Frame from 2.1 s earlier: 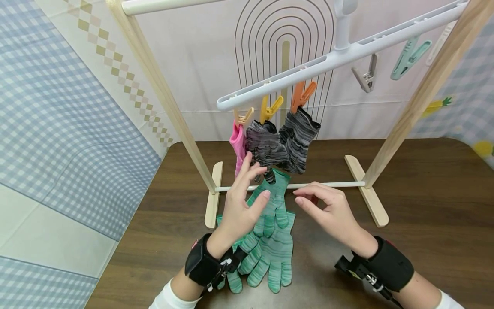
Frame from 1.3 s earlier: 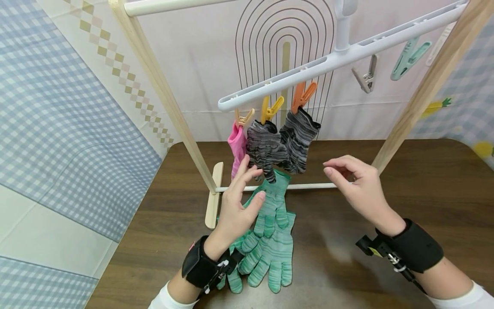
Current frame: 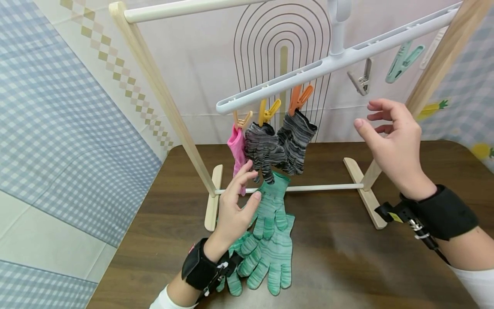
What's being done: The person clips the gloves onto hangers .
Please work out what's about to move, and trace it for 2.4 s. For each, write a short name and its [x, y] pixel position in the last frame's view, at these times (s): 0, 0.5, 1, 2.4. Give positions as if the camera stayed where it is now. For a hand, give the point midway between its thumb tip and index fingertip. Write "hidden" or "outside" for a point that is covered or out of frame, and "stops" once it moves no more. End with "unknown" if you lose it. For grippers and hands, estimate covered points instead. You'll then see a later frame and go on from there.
right hand: [364, 113] [367, 94] [367, 85] unknown

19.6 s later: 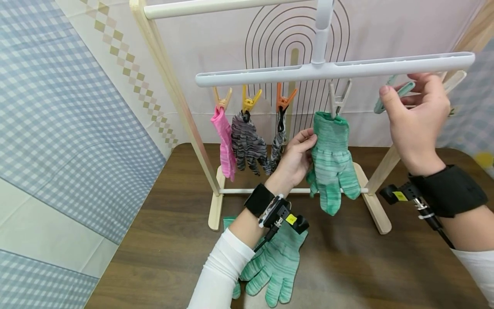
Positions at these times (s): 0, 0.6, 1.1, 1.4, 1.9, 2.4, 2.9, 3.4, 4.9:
mint green clothespin: [390, 96] [386, 97] [386, 98] [386, 99] [385, 103] [386, 110] [386, 114] [388, 117] [383, 126]
left hand: [317, 135] [318, 135] [317, 134] [318, 135] [316, 139] [313, 146] [303, 156] [294, 164] [292, 191]
right hand: [396, 80] [389, 88] [389, 88] [389, 90] [389, 94] [390, 101] [389, 105] [392, 110] [393, 120]

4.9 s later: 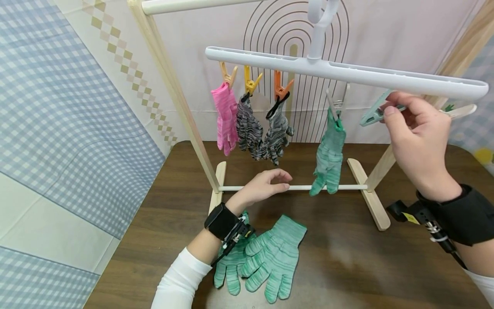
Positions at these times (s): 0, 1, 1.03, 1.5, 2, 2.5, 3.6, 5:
left hand: [292, 183] [288, 199] [288, 199] [288, 204] [286, 208] [287, 213] [285, 220] [296, 219]

